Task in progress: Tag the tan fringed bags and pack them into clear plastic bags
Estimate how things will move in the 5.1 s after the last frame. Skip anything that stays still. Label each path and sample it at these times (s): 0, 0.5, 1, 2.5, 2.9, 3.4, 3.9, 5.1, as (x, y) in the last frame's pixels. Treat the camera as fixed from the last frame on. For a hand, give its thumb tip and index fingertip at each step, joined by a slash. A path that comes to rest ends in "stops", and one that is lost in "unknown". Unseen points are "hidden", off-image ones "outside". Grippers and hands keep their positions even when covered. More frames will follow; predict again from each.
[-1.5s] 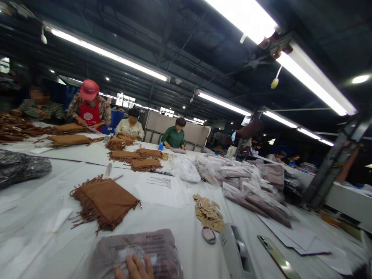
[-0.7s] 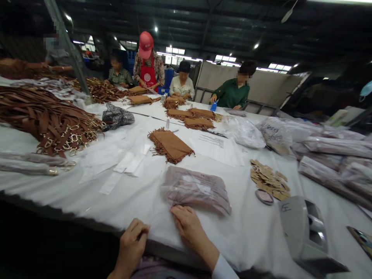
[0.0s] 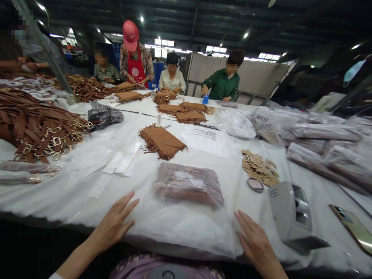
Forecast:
tan bag in clear plastic sleeve: (188, 191) (184, 198) (184, 198) (180, 197) stops
left hand: (127, 217)/(138, 201) (145, 218)/(154, 214) (142, 225)/(151, 216) (143, 186)/(142, 192) (142, 189)/(142, 193) (153, 194)/(155, 184) (191, 200)/(188, 194) (174, 207)/(179, 189)
right hand: (241, 230)/(236, 213) (226, 232)/(217, 223) (226, 222)/(221, 220) (222, 196)/(219, 199) (221, 197)/(217, 202) (220, 198)/(217, 203) (222, 200)/(219, 202) (192, 204)/(187, 191)

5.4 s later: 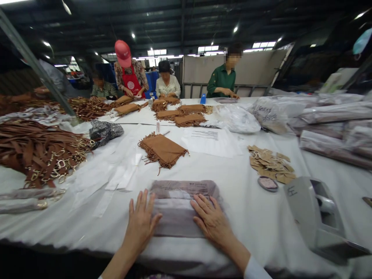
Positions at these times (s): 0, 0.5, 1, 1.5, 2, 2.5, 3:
tan bag in clear plastic sleeve: (183, 208) (179, 211) (178, 212) (180, 213) (176, 213) (181, 210) (177, 209)
piece of clear tape: hidden hidden hidden outside (356, 278) (232, 234) (203, 205)
left hand: (159, 211)/(156, 193) (203, 235)/(205, 211) stops
right hand: (196, 215)/(191, 201) (217, 222)/(213, 204) outside/(357, 248) outside (352, 274)/outside (232, 231)/(234, 239) (208, 202)/(208, 203)

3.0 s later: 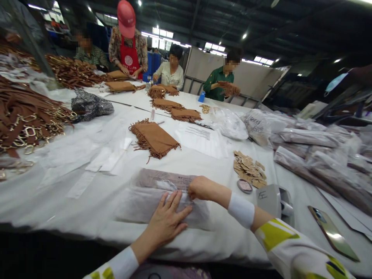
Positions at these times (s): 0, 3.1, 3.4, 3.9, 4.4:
piece of clear tape: hidden (268, 241) (210, 222) (149, 194) hidden
left hand: (185, 224)/(192, 206) (142, 212)/(144, 197) (147, 209)/(146, 193) (147, 207)/(145, 190) (147, 205)/(142, 188)
right hand: (195, 195)/(194, 196) (272, 247)/(268, 247) (212, 218)/(212, 225) (148, 196)/(152, 198) (149, 190)/(149, 191)

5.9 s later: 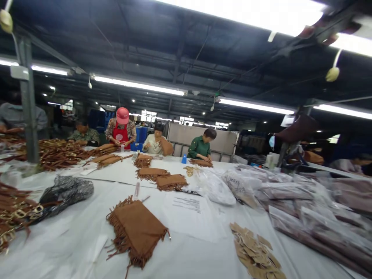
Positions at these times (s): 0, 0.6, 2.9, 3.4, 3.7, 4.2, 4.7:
tan fringed bag: (137, 230) (137, 230) (137, 230) (150, 223) outside outside outside

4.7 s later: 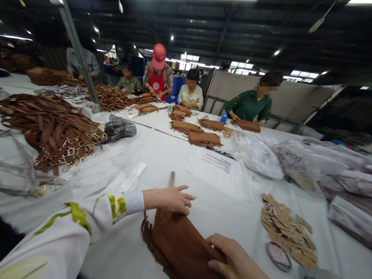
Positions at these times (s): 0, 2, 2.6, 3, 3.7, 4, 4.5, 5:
tan fringed bag: (185, 246) hidden hidden (196, 249) (196, 247) (198, 243) (195, 241) (194, 236)
kraft paper hang tag: hidden hidden hidden hidden (207, 266) (204, 260) (200, 256) (188, 253)
right hand: (215, 263)/(208, 255) (280, 249)/(274, 248) unknown

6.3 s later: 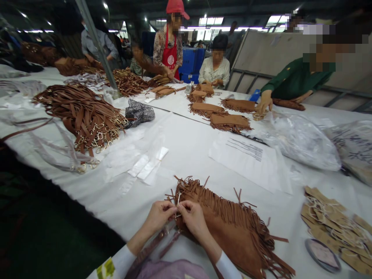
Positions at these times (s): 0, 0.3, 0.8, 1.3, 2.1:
left hand: (177, 208)/(177, 213) (177, 206)/(176, 211) (177, 206)/(176, 211) (172, 197)/(170, 200) (184, 202)/(188, 196)
right hand: (178, 204)/(177, 209) (179, 204)/(177, 209) (179, 203)/(177, 209) (191, 200)/(187, 198) (183, 200)/(180, 202)

